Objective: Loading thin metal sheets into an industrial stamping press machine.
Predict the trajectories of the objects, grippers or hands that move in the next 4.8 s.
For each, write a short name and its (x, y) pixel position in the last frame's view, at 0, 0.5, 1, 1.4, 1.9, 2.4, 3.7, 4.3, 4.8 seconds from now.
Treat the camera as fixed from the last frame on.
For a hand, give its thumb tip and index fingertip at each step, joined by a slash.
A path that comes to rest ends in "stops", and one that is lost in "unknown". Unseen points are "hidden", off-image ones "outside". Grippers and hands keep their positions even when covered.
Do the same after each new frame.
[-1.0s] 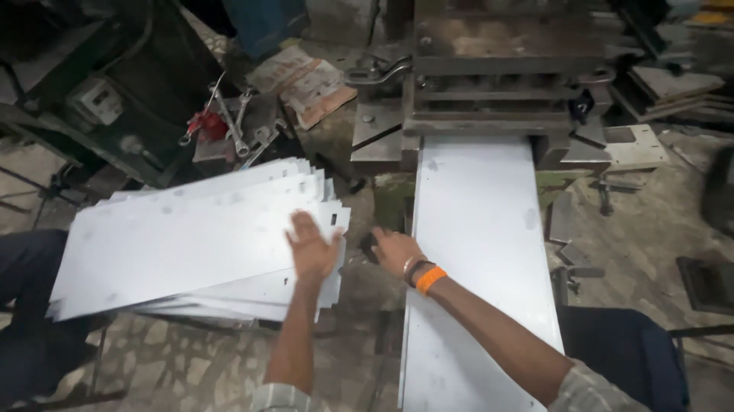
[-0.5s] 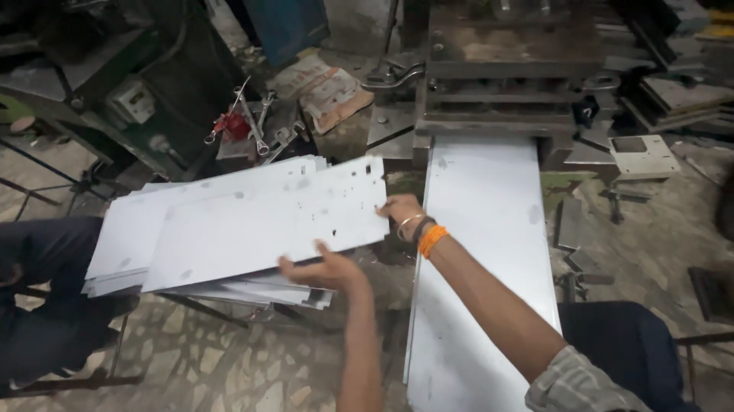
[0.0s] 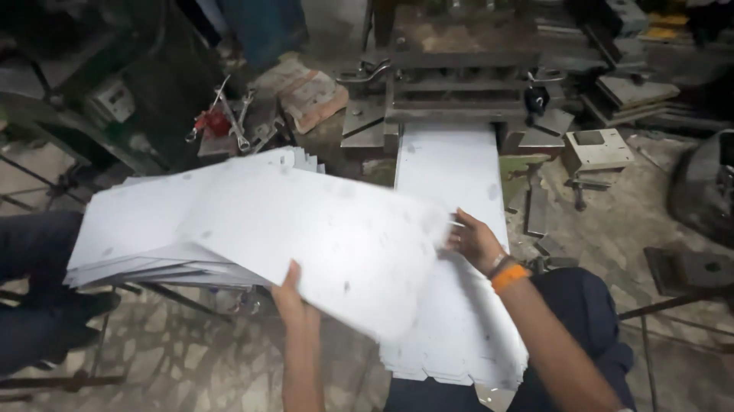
long perforated silver metal sheet: (321, 238) (439, 251) (472, 237) (465, 214) (467, 152) (468, 145) (467, 145) (464, 149) (466, 151)
left hand: (294, 263)/(283, 259) (400, 277)/(400, 265) (441, 252)/(432, 243) (415, 210)/(409, 205) (422, 135)/(415, 134) (428, 121)/(421, 122) (429, 119)/(422, 121) (425, 123)/(417, 125) (427, 121)/(421, 120)
right hand: (461, 207)/(449, 217) (505, 253)/(503, 239) (533, 247)/(539, 224) (540, 225)/(540, 209) (517, 136)/(520, 133) (516, 126)/(518, 120) (514, 125)/(517, 120) (512, 128)/(513, 122) (515, 127)/(519, 119)

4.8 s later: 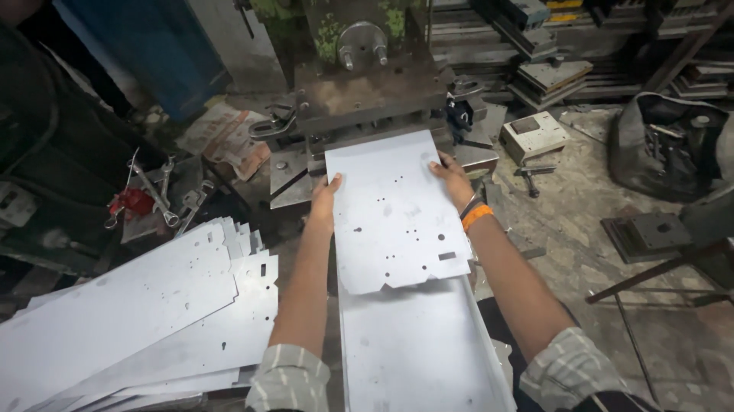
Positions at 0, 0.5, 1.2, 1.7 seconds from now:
long perforated silver metal sheet: (391, 195) (406, 282) (397, 281) (397, 281)
left hand: (341, 175)/(337, 172) (364, 271)/(359, 264) (293, 255)/(286, 249) (239, 268)/(208, 268)
right hand: (432, 164)/(435, 152) (439, 257)/(444, 239) (427, 252)/(430, 230) (276, 280)/(277, 257)

